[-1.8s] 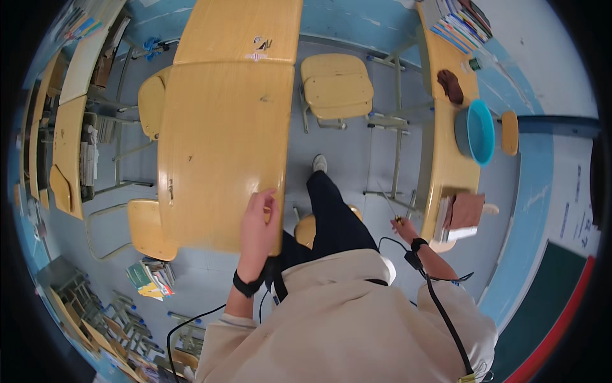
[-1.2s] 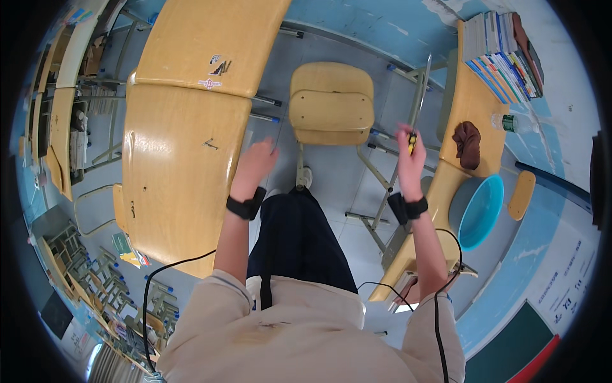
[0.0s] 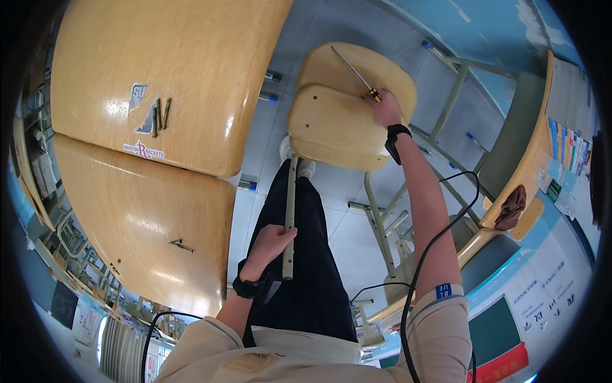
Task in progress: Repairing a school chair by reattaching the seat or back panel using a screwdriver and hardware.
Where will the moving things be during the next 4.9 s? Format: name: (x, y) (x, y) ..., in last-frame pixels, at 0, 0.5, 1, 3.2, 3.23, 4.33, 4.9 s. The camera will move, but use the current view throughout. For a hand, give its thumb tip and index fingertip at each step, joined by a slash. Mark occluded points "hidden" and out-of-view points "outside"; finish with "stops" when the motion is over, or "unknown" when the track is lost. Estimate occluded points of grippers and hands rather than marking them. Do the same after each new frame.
yellow and black screwdriver: (369, 89) (355, 105) (348, 116) (411, 261) (413, 261) (422, 247) (419, 246)
wooden backrest panel: (338, 127) (327, 140) (316, 147) (324, 237) (323, 237) (331, 245) (332, 241)
school chair with wooden seat and metal frame: (354, 88) (343, 98) (340, 116) stops
left hand: (294, 227)/(287, 241) (277, 242)/(272, 255) (296, 217)/(286, 203) (250, 244)/(249, 222) (251, 245)/(250, 223) (252, 247)/(267, 237) (240, 220)/(258, 209)
right hand: (366, 94)/(372, 92) (354, 110)/(359, 106) (357, 123)/(357, 114) (399, 259)/(397, 249) (400, 260)/(398, 249) (414, 245)/(411, 237) (411, 245)/(407, 233)

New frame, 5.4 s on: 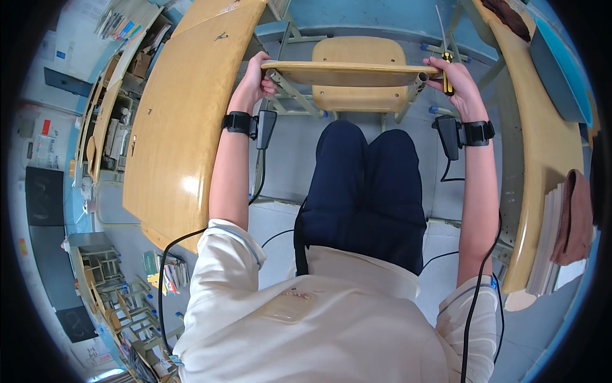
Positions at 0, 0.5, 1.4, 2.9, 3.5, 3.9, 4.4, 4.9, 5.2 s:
yellow and black screwdriver: (447, 56) (438, 67) (434, 76) (448, 97) (454, 109) (450, 106) (454, 103) (418, 86) (440, 73)
wooden backrest panel: (350, 73) (349, 86) (360, 97) (355, 97) (355, 108) (355, 107) (354, 103) (351, 99) (358, 79)
school chair with wooden seat and metal frame: (359, 57) (359, 57) (359, 57) (371, 70) (373, 55) (362, 54) stops
left hand: (268, 54)/(275, 66) (280, 62)/(273, 78) (305, 92)/(296, 96) (296, 91)/(294, 96) (296, 103)/(298, 104) (297, 101)/(299, 102) (296, 101)/(300, 102) (288, 96)/(291, 100) (279, 67)/(293, 78)
right hand: (431, 55)/(426, 60) (425, 66)/(421, 72) (422, 76)/(421, 82) (419, 91)/(427, 94) (420, 106)/(435, 105) (418, 111)/(436, 107) (444, 94)/(441, 89) (406, 86)/(406, 82) (423, 71)/(426, 69)

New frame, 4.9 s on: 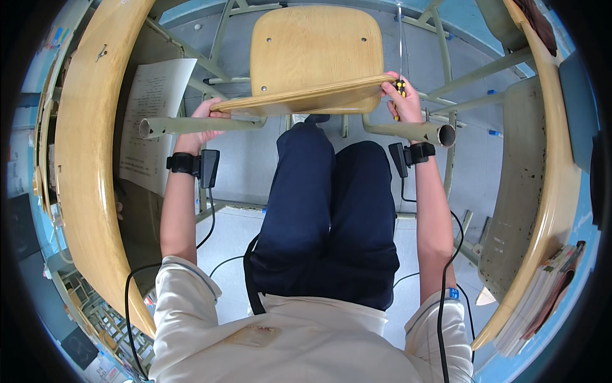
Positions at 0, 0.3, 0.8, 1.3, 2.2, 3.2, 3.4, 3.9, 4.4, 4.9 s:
yellow and black screwdriver: (401, 82) (438, 73) (505, 78) (530, 74) (512, 119) (444, 233) (448, 228) (474, 170) (475, 161) (480, 143)
wooden backrest panel: (304, 98) (314, 76) (342, 61) (386, 53) (380, 93) (382, 106) (382, 108) (385, 110) (385, 109) (393, 110)
school chair with wooden seat and metal frame: (317, 56) (317, 56) (317, 56) (317, 56) (317, 56) (317, 56) (317, 56) (317, 56) (317, 56) (304, 65)
left hand: (221, 96)/(225, 102) (199, 66)/(221, 79) (183, 68)/(210, 58) (128, 136)/(132, 120) (390, 96)/(378, 70) (396, 115)/(384, 90) (397, 116)/(386, 91) (394, 120)/(384, 93) (392, 121)/(384, 95) (395, 122)/(393, 90)
right hand: (384, 81)/(383, 74) (415, 69)/(417, 63) (467, 58)/(471, 47) (490, 48)/(491, 40) (490, 96)/(483, 74) (434, 229)/(431, 233) (414, 222)/(430, 226) (427, 154)/(456, 164) (426, 147)/(455, 157) (426, 139)/(461, 143)

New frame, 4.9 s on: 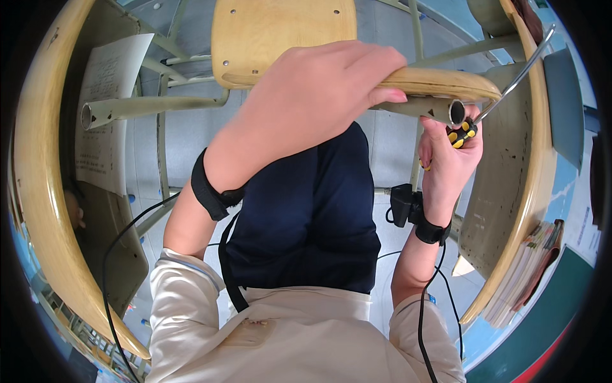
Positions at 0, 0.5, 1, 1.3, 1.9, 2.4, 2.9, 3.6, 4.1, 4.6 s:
yellow and black screwdriver: (473, 123) (466, 121) (461, 115) (460, 87) (455, 88) (424, 86) (406, 40) hidden hidden (421, 121)
wooden backrest panel: (387, 82) (387, 66) (369, 58) (335, 47) (334, 44) (316, 33) (336, 12) (351, 36) (334, 30) outside
school chair with wooden seat and metal frame: (283, 29) (291, 25) (296, 19) (264, 8) (276, 0) (271, 2) (216, 29) (262, 4) (320, 47) (377, 39)
left hand: (389, 96)/(389, 61) (384, 87)/(400, 56) (374, 84)/(386, 52) (364, 48)/(364, 19) (373, 45)/(375, 15) (322, 54)/(321, 28) (368, 23)/outside (441, 3)/outside (456, 19)/outside (309, 96)/(313, 89)
right hand: (416, 115)/(451, 121) (412, 108)/(445, 118) (407, 106)/(442, 112) (411, 75)/(440, 85) (416, 73)/(437, 77) (371, 76)/(399, 79) (350, 29)/(383, 34) (422, 6)/(429, 16) (444, 40)/(445, 50) (409, 109)/(407, 118)

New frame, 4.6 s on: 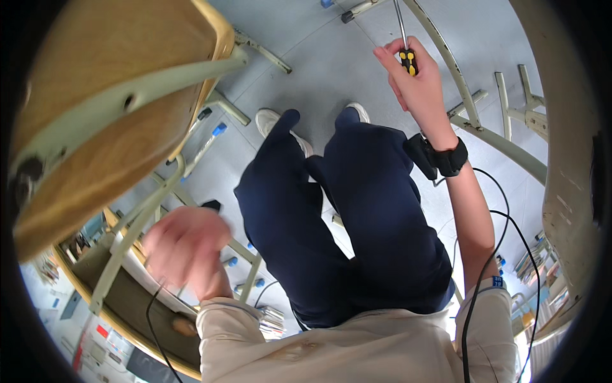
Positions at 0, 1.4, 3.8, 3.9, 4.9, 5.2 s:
yellow and black screwdriver: (406, 51) (423, 93) (520, 308) (543, 276) (569, 300) (565, 306)
wooden backrest panel: (105, 124) (105, 124) (306, 96) (306, 106) (290, 172) (287, 173)
school chair with wooden seat and metal frame: (210, 43) (210, 43) (171, 75) (179, 72) (204, 68) (204, 68)
small metal screw: hidden (266, 87) hidden hidden (196, 339) (178, 351)
left hand: (204, 232)/(195, 233) (274, 92)/(273, 89) (102, 317)/(135, 246) (125, 336)/(160, 269) (191, 338)/(194, 268) outside/(146, 324)
right hand: (373, 51)/(385, 60) (410, 87)/(409, 99) (336, 214)/(410, 197) (403, 196)/(470, 181) (509, 222)/(580, 208) (504, 234)/(581, 228)

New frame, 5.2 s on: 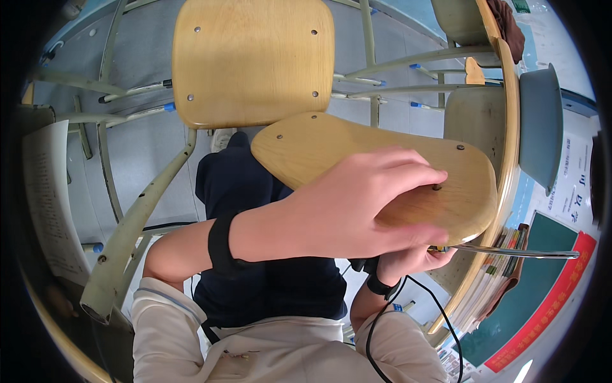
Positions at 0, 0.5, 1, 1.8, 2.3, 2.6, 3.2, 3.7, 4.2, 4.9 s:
yellow and black screwdriver: (459, 248) (448, 232) (449, 225) (453, 224) (456, 220) (479, 222) (497, 243) (493, 248) (492, 245) (446, 236)
wooden backrest panel: (373, 175) (386, 165) (376, 151) (374, 158) (380, 165) (376, 168) (377, 177) (380, 179) (380, 178) (379, 167)
small metal screw: (437, 187) hidden hidden (436, 171) (436, 183) (436, 185) (436, 189) (436, 186) (436, 186) hidden
left hand: (422, 226)/(439, 178) (388, 189)/(440, 166) (394, 191)/(433, 164) (396, 194)/(430, 178) (391, 197)/(439, 175) (387, 199)/(442, 177) (423, 233)/(435, 187) (417, 185)/(425, 182) (423, 194)/(430, 184) (375, 196)/(435, 173)
right hand: (426, 224)/(456, 225) (420, 203)/(436, 205) (409, 196)/(436, 187) (404, 206)/(427, 199) (402, 202)/(430, 204) (421, 205)/(447, 195) (426, 223)/(448, 210) (428, 221)/(448, 208) (425, 218)/(451, 206) (427, 210)/(449, 198)

